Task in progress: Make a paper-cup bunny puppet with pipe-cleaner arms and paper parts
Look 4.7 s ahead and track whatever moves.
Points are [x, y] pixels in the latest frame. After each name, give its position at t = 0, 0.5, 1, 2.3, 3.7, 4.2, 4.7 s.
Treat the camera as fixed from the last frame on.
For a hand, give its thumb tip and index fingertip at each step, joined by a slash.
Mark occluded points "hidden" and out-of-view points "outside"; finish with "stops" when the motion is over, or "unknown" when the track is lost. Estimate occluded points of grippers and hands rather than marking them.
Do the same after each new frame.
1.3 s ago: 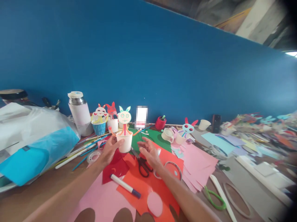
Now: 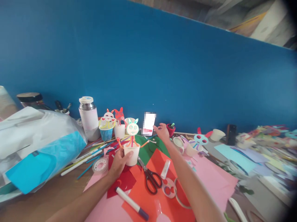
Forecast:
white paper-cup bunny puppet: [132, 153] [131, 153] [133, 155] [131, 153] [122, 145] [122, 146] [119, 142]
left hand: [133, 152]/[132, 146] [133, 152]/[132, 143] [134, 156]/[135, 148] [131, 150]/[131, 145] [121, 142]/[121, 138] [121, 141]/[122, 138] [117, 138]/[118, 136]
right hand: [154, 127]/[160, 124] [166, 143]/[164, 141] [168, 164]/[167, 166] [164, 181]/[163, 185] [167, 166]/[165, 168] [153, 183]/[157, 180] [158, 176]/[162, 178]

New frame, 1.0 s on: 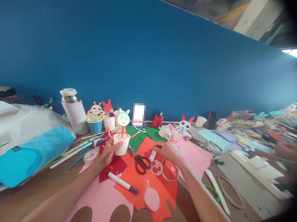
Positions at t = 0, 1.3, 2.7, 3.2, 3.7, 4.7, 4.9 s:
white paper-cup bunny puppet: [122, 144] [120, 142] [110, 135] [110, 135] [107, 133] [114, 137] [115, 139]
black-handled scissors: [139, 160] [139, 160] [139, 160] [138, 160] [139, 155] [145, 151] [145, 151]
left hand: [122, 143]/[124, 137] [119, 139]/[120, 135] [109, 132]/[109, 129] [108, 131]/[110, 128] [104, 128]/[106, 126] [113, 133]/[114, 131] [114, 134]/[115, 131]
right hand: [155, 148]/[154, 151] [151, 162]/[150, 166] [154, 150]/[153, 152] [142, 166]/[146, 163] [147, 159]/[150, 160] [149, 154]/[152, 156] [148, 154]/[152, 156]

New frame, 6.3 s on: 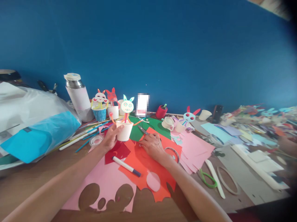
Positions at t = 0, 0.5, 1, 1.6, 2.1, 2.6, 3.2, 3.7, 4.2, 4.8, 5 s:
white paper-cup bunny puppet: [124, 131] [125, 131] [127, 132] [126, 132] [122, 130] [123, 130] [126, 133] [131, 134] stops
left hand: [124, 126]/[126, 122] [124, 126]/[126, 122] [126, 128]/[127, 125] [126, 128]/[127, 125] [122, 125]/[123, 122] [123, 126]/[125, 124] [126, 128]/[129, 126] [129, 131]/[132, 131] [125, 136]/[122, 141] [118, 119]/[118, 120] [118, 120]/[118, 120]
right hand: [143, 143]/[140, 144] [144, 143]/[142, 144] [151, 128]/[151, 128] [148, 122]/[147, 122] [144, 130]/[143, 131] [142, 136]/[138, 137] [141, 127]/[140, 127] stops

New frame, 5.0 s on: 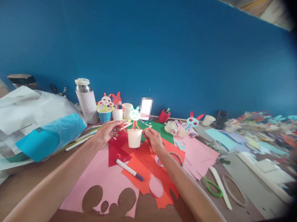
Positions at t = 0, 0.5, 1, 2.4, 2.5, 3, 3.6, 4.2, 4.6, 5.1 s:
white paper-cup bunny puppet: [135, 138] [135, 139] [135, 139] [124, 137] [124, 137] [125, 143] [126, 149] [125, 151] stops
black-handled scissors: [154, 141] [154, 141] [154, 141] [154, 141] [154, 141] [154, 141] [150, 137] [144, 152] stops
white glue stick: hidden hidden hidden hidden hidden hidden hidden [161, 147] [158, 141] [149, 138]
left hand: [123, 123]/[123, 123] [122, 123]/[122, 123] [121, 121]/[123, 124] [139, 134]/[140, 138] [138, 135]/[140, 138] [138, 134]/[139, 136] stops
right hand: [146, 130]/[144, 133] [145, 130]/[144, 133] [146, 130]/[144, 133] [137, 135]/[134, 137] [136, 136]/[134, 138] [138, 137]/[135, 137] [151, 139]/[151, 139] [160, 137]/[166, 142] [158, 139]/[158, 142] [149, 138]/[149, 143]

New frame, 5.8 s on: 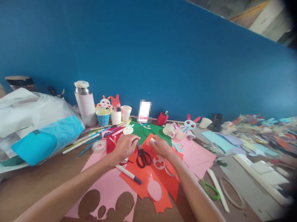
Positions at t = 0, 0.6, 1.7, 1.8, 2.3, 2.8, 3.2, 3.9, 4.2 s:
white glue stick: [153, 141] [150, 136] [142, 142] [142, 141] [142, 141] [142, 141] [143, 141] [150, 138] [146, 141]
left hand: [137, 139]/[141, 140] [136, 139]/[140, 139] [139, 142]/[137, 142] [138, 142]/[137, 142] [138, 143]/[138, 142] [139, 143]/[139, 142] [139, 144]/[139, 142] [136, 143]/[140, 143] [136, 143]/[138, 146]
right hand: [152, 142]/[152, 137] [149, 141]/[147, 138] [144, 145]/[145, 141] [145, 145]/[146, 141] [149, 139]/[147, 148] [150, 138]/[149, 149] [145, 142]/[145, 140] [150, 141]/[150, 136] [146, 146]/[145, 139]

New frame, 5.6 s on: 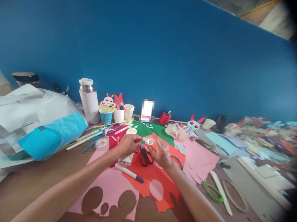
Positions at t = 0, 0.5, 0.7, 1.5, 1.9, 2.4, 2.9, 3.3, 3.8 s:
white paper-cup bunny puppet: [126, 158] [126, 158] [126, 158] [127, 158] [130, 158] [133, 157] stops
white glue stick: [148, 141] [148, 141] [148, 141] [156, 132] [152, 133] [145, 135] [143, 133] stops
left hand: [139, 143]/[142, 146] [140, 143]/[142, 146] [140, 144]/[142, 146] [141, 143]/[144, 141] [144, 142]/[144, 138] [147, 137]/[146, 139] [146, 134]/[148, 134] [146, 135]/[148, 134] [146, 135]/[149, 136]
right hand: [148, 145]/[145, 139] [147, 145]/[145, 139] [147, 145]/[145, 139] [159, 133]/[159, 132] [154, 136]/[155, 135] [147, 140]/[149, 137] [148, 140]/[147, 138] [151, 138]/[146, 144] [150, 139]/[146, 144]

